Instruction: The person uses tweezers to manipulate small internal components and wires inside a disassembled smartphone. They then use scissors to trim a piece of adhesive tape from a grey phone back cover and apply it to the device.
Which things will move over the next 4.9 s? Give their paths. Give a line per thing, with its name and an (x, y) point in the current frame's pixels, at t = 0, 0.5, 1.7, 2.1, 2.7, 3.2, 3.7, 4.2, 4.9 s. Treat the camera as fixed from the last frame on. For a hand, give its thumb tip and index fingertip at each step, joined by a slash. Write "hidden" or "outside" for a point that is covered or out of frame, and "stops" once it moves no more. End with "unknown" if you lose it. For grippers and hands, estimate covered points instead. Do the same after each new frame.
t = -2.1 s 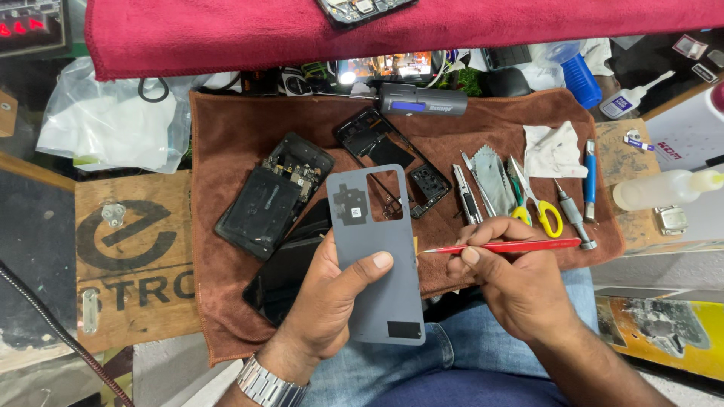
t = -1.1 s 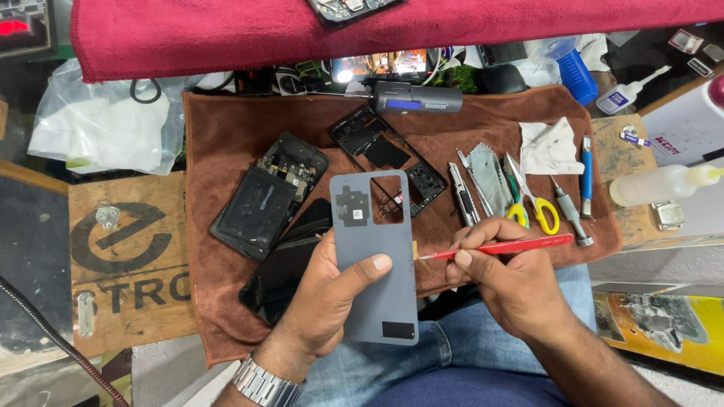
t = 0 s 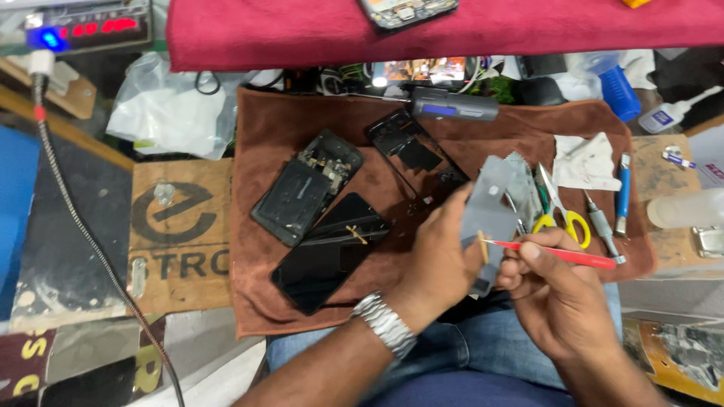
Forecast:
red tweezers: (552, 252) (556, 252) (530, 276) (526, 292) (533, 268) (530, 268) (529, 268) (527, 261) (477, 225)
thin gold flex strip: (483, 248) (493, 244) (456, 259) (445, 278) (442, 261) (447, 268) (447, 269) (417, 229) (406, 235)
left hand: (486, 235)/(474, 185) (465, 261)/(462, 224) (431, 257)/(448, 272) (441, 273)/(448, 280) (426, 260)/(442, 268) (430, 268)/(448, 272) (430, 268)/(447, 270) (406, 243)/(418, 236) (390, 245)/(407, 241)
right hand: (538, 249)/(534, 244) (547, 249)/(542, 247) (512, 284)/(516, 272) (490, 302)/(497, 294) (504, 272)/(510, 261) (501, 273)/(504, 261) (501, 272)/(502, 262) (503, 266)/(505, 258) (453, 227)/(454, 220)

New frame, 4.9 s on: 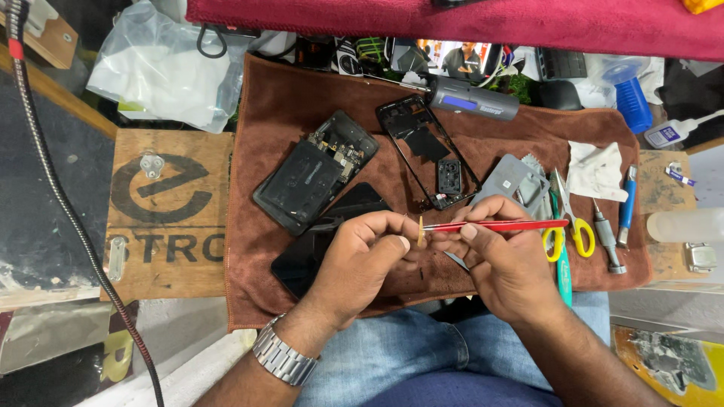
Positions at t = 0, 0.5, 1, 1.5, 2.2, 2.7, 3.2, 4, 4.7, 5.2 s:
red tweezers: (496, 226) (470, 205) (411, 176) (408, 177) (406, 181) (409, 183) (406, 181) (403, 178) stops
thin gold flex strip: (421, 231) (399, 233) (367, 228) stops
left hand: (404, 240)/(422, 237) (338, 190)/(343, 178) (341, 217)/(341, 201) (341, 221)/(345, 204) (341, 225)/(345, 203) (343, 226)/(345, 204) (343, 224)/(345, 203) (344, 220)/(344, 202) stops
right hand: (470, 227)/(472, 219) (444, 214)/(448, 197) (392, 197)/(398, 167) (387, 196)/(395, 182) (382, 207)/(390, 194) (382, 207)/(392, 199) (383, 204)/(391, 197) stops

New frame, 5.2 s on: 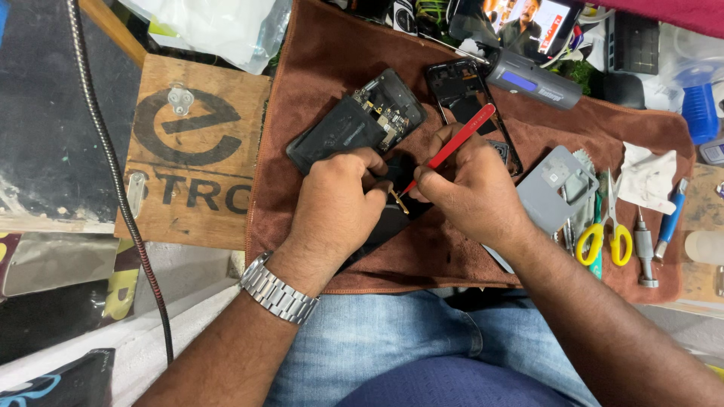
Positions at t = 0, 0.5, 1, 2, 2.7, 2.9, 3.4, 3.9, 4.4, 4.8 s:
red tweezers: (449, 148) (450, 148) (449, 149) (458, 162) stops
left hand: (380, 185)/(383, 169) (380, 185)/(383, 169) (381, 184)/(383, 169) (380, 185)/(381, 168) (382, 185)/(380, 172) (382, 185)/(379, 171) (380, 186)/(381, 170) (385, 196)/(381, 173) stops

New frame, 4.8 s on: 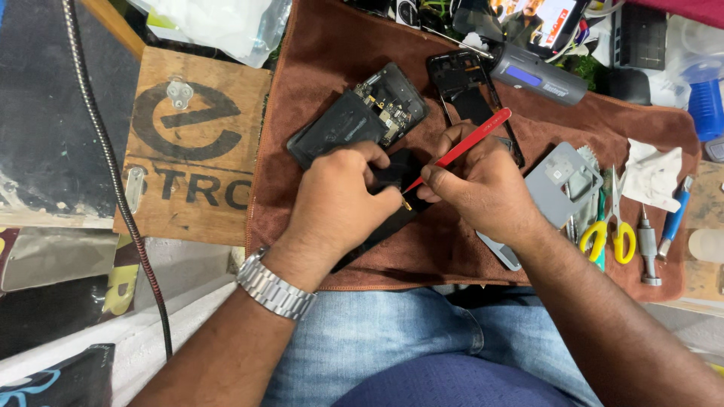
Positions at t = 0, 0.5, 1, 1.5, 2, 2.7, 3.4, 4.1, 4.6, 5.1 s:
red tweezers: (458, 150) (463, 152) (493, 150) (492, 155) (494, 157) (473, 244) (444, 261) (443, 264) (436, 261) (447, 259)
thin gold flex strip: (405, 200) (405, 200) (417, 168) (415, 171) (418, 172) (414, 188) (403, 199) (402, 204) (403, 198) (408, 197)
gold flex strip with side tab: hidden hidden hidden (413, 166) (415, 168) (389, 181) (385, 182) (387, 191) stops
left hand: (393, 191)/(382, 165) (390, 183)/(384, 167) (427, 206)/(404, 136) (426, 198)/(422, 152) (419, 196)/(423, 149) (384, 204)/(394, 158) (383, 201)/(386, 164) (388, 202)/(384, 191) stops
right hand: (429, 173)/(440, 155) (437, 171)/(449, 160) (467, 151)/(483, 148) (467, 157)/(479, 157) (469, 157)/(480, 163) (442, 222)/(463, 234) (420, 243)/(434, 245) (420, 247)/(429, 245) (417, 251)/(423, 244) (426, 245)/(434, 239)

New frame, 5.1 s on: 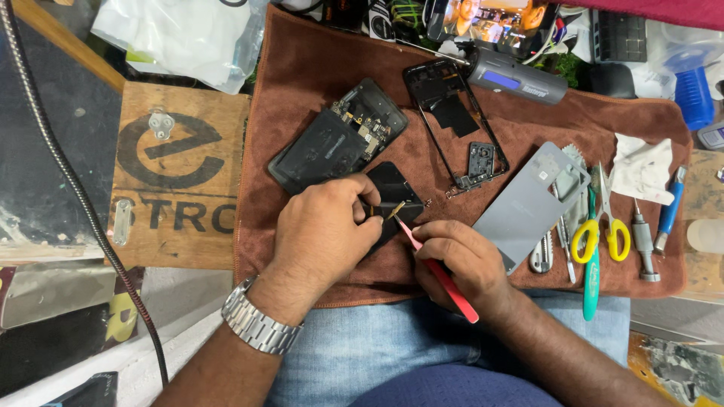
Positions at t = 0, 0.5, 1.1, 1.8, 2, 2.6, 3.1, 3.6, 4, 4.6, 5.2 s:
red tweezers: (438, 271) (429, 276) (431, 275) (434, 276) (432, 276) (430, 276) (437, 271) (457, 258) (445, 266) (498, 213) (439, 266)
left hand: (377, 222)/(374, 205) (377, 232)/(375, 226) (376, 240)/(372, 237) (372, 250)/(384, 225) (369, 251)/(384, 224) (369, 251)/(384, 224) (366, 250)/(380, 227) (367, 252)/(381, 226) (367, 253)/(382, 226) (361, 238)/(356, 230) (370, 253)/(384, 227)
right hand: (417, 258)/(423, 253) (411, 265)/(416, 256) (414, 265)/(417, 258) (419, 269)/(419, 258) (418, 269)/(418, 259) (416, 269)/(417, 256) (422, 260)/(419, 257) (427, 244)/(442, 240) (419, 250)/(432, 247) (465, 207)/(477, 206) (413, 245)/(421, 237)

